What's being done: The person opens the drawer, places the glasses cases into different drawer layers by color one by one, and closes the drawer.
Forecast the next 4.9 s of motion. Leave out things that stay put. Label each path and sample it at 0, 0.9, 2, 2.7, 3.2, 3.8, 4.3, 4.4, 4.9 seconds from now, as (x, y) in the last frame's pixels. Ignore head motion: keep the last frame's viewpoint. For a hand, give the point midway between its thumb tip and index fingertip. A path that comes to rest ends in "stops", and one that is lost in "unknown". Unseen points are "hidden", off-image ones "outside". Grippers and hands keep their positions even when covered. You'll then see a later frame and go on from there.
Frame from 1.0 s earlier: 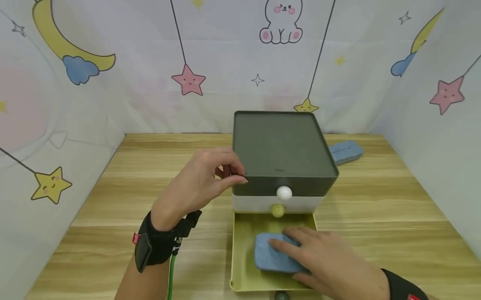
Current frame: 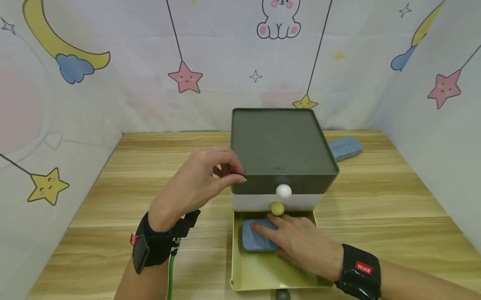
blue glasses case: (275, 235) (275, 230) (276, 222) (275, 218) stops
right hand: (260, 239) (275, 243) (278, 244) (270, 234) (310, 231) (332, 183) (328, 158) stops

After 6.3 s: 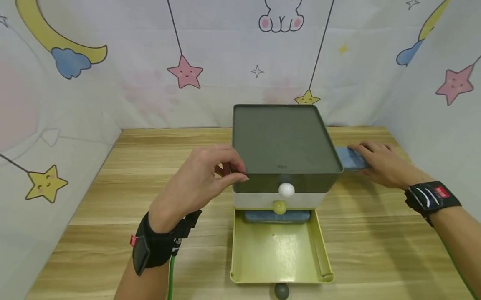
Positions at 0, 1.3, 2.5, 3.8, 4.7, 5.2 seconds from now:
blue glasses case: (356, 157) (311, 237) (279, 243) (280, 241) (278, 216) hidden
yellow-green drawer with dark knob: (279, 247) (279, 247) (279, 247) (281, 243) (280, 224) (278, 217)
right hand: (347, 161) (303, 239) (269, 243) (271, 297) (274, 250) (272, 234)

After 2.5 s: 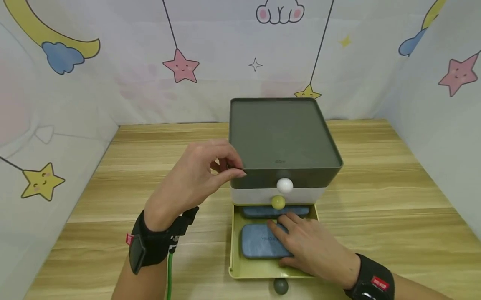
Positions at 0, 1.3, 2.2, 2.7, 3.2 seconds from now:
blue glasses case: (277, 241) (278, 239) (277, 214) hidden hidden
yellow-green drawer with dark knob: (278, 242) (278, 242) (278, 222) (276, 215) (274, 210)
right hand: (268, 241) (268, 295) (272, 248) (270, 232) (267, 220)

